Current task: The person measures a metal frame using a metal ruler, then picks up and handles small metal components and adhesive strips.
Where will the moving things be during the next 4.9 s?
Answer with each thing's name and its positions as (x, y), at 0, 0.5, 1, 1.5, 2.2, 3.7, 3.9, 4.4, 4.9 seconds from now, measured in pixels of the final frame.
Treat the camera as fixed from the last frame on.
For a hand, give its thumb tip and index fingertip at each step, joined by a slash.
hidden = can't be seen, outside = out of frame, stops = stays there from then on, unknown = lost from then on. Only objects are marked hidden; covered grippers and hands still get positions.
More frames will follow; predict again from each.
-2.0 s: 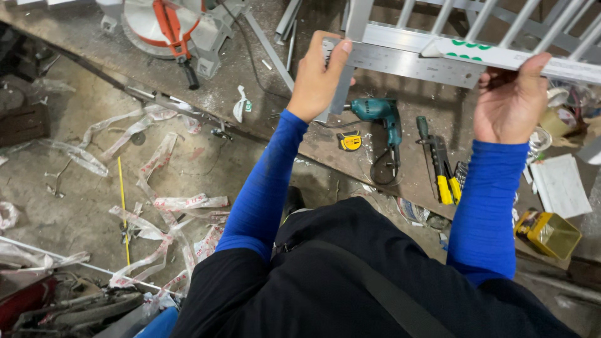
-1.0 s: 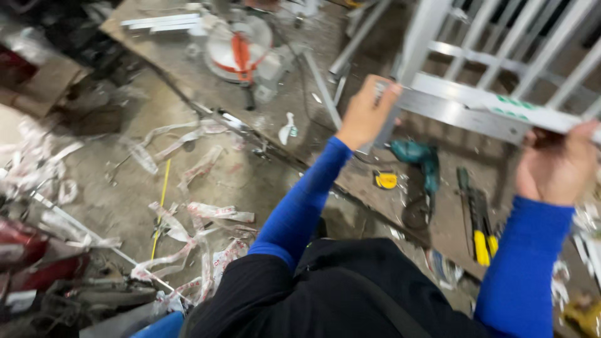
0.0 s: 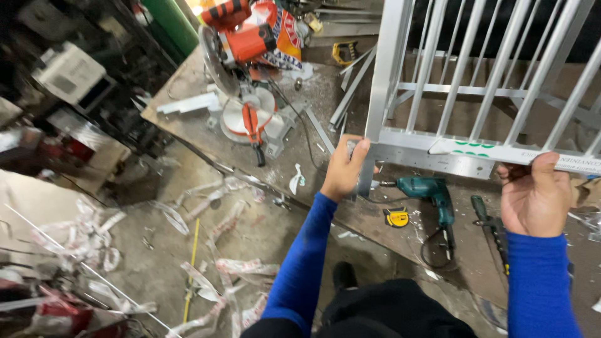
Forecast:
aluminium barred frame: (488, 84) (497, 80) (503, 52) (510, 60) (502, 58) (520, 101) (520, 109) (533, 115) (529, 111)
L-shaped metal square ruler: (413, 159) (406, 167) (404, 169) (420, 167) (424, 164) (416, 146) stops
left hand: (368, 144)/(365, 141) (367, 153)/(367, 149) (372, 155)/(373, 151) (377, 153)/(378, 152) (378, 150)/(380, 149) (372, 143)/(377, 147) (372, 141)/(378, 146) stops
right hand: (555, 160)/(534, 165) (558, 167)/(541, 168) (561, 161)/(542, 158) (572, 162)/(551, 160) (476, 162)/(478, 157) (573, 147)/(547, 151) (574, 144)/(550, 146) (578, 144)/(556, 146) (580, 142)/(558, 144)

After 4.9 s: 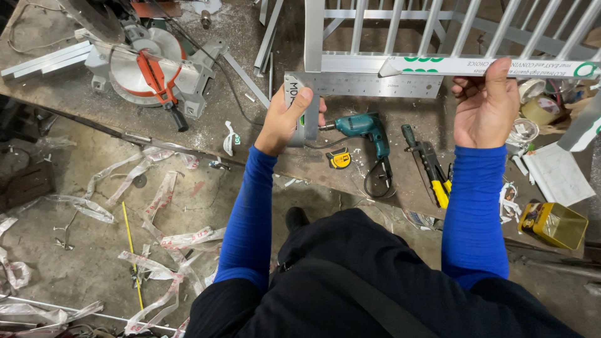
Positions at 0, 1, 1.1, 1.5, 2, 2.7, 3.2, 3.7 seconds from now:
aluminium barred frame: (451, 38) (450, 41) (448, 39) (450, 40) (456, 32) (456, 32) (388, 3) (386, 26)
L-shaped metal square ruler: (355, 85) (353, 81) (353, 82) (353, 84) (353, 84) (404, 112) (431, 162) (484, 169)
left hand: (307, 89)/(314, 90) (308, 85)/(314, 89) (308, 86)/(314, 90) (306, 87)/(314, 90) (308, 87)/(315, 92) (417, 94)/(413, 45) (454, 83)/(473, 29) (433, 87)/(446, 68)
right hand: (510, 64)/(487, 70) (511, 61)/(480, 66) (512, 60)/(481, 65) (507, 63)/(479, 69) (502, 75)/(461, 77) (434, 114)/(433, 116) (482, 182)/(482, 182) outside

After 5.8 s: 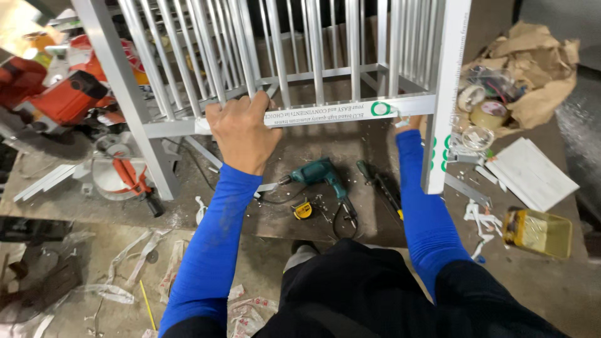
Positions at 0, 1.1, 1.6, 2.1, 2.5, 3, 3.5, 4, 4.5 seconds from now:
aluminium barred frame: (282, 66) (273, 60) (322, 78) (318, 91) (307, 98) (299, 123) (283, 111) (279, 121) (275, 116)
left hand: (269, 113)/(266, 108) (98, 45)/(82, 18) (159, 71)/(151, 64) (220, 113)/(218, 113) (225, 120)/(224, 121) (232, 146)/(226, 140) (249, 187)/(245, 187) (246, 176)/(239, 176) (241, 175)/(237, 176)
right hand: (390, 101)/(397, 86) (381, 14)/(388, 32) (340, 12)/(354, 19) unknown

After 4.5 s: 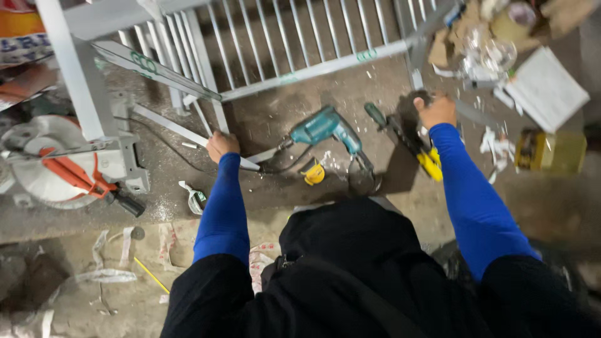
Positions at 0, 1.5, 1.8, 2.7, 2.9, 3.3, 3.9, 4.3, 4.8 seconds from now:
aluminium barred frame: (254, 47) (328, 28) (348, 24) stops
small aluminium bracket: hidden hidden hidden hidden hidden hidden (365, 232) (266, 253) (213, 226)
left hand: (229, 136)/(223, 138) (243, 139)/(236, 141) (270, 151)/(262, 146) (316, 200)/(311, 196) (343, 234)/(339, 230) (348, 260)/(344, 256) (357, 245)/(353, 223) (259, 261)/(260, 243) (203, 232)/(208, 217)
right hand: (416, 101)/(433, 96) (424, 99)/(432, 103) (432, 148)/(435, 148) (483, 147)/(496, 137) (489, 115)/(498, 101) (511, 93)/(526, 79) (381, 225)/(358, 222) (282, 257)/(271, 246) (231, 232)/(224, 234)

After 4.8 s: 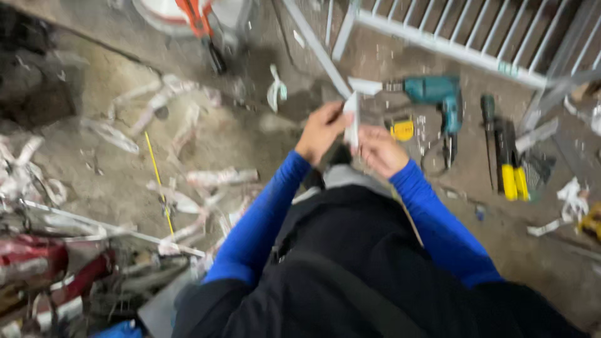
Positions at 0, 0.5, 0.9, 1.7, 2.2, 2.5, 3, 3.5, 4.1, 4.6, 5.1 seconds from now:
small aluminium bracket: (352, 120) (332, 101) (342, 66) (365, 53) (338, 56) (331, 56) (336, 59) stops
left hand: (350, 117)/(351, 110) (328, 90)/(328, 82) (341, 62)/(337, 42) (339, 31)/(340, 28) (337, 36)/(333, 40) (338, 42)/(333, 52) (336, 46)/(335, 53) (341, 47)/(340, 51) stops
right hand: (364, 136)/(352, 135) (336, 111)/(331, 111) (327, 77)/(341, 75) (353, 59)/(360, 67) (346, 65)/(341, 66) (332, 55)/(328, 61) (338, 56)/(336, 59) stops

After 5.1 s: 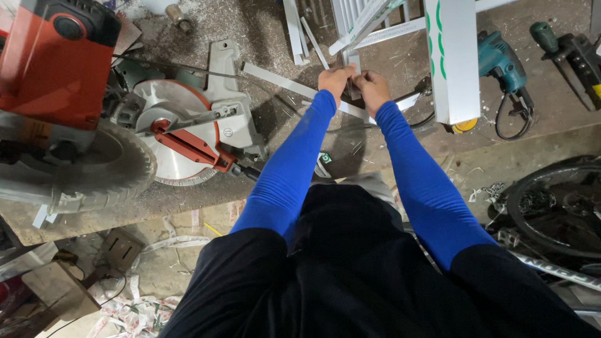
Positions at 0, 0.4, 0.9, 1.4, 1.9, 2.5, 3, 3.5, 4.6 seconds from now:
aluminium barred frame: (418, 23) (418, 23) (418, 23) (418, 23) (418, 23) (421, 32) (437, 13) (429, 12) outside
small aluminium bracket: (354, 80) (354, 81) (354, 81) (353, 79) (376, 102) (404, 137) (430, 134) stops
left hand: (351, 67)/(352, 70) (352, 69)/(351, 71) (351, 69)/(351, 74) (351, 68)/(351, 70) (345, 61)/(345, 64) (330, 48)/(323, 51) (321, 50)/(318, 49) (320, 55)/(315, 50) (301, 62)/(309, 45)
right hand: (356, 77)/(353, 81) (356, 78)/(353, 82) (355, 79)/(352, 83) (355, 79)/(351, 81) (377, 116)/(378, 122) (404, 151)/(402, 149) (431, 150)/(429, 147) (431, 146)/(428, 142) (428, 148)/(424, 144)

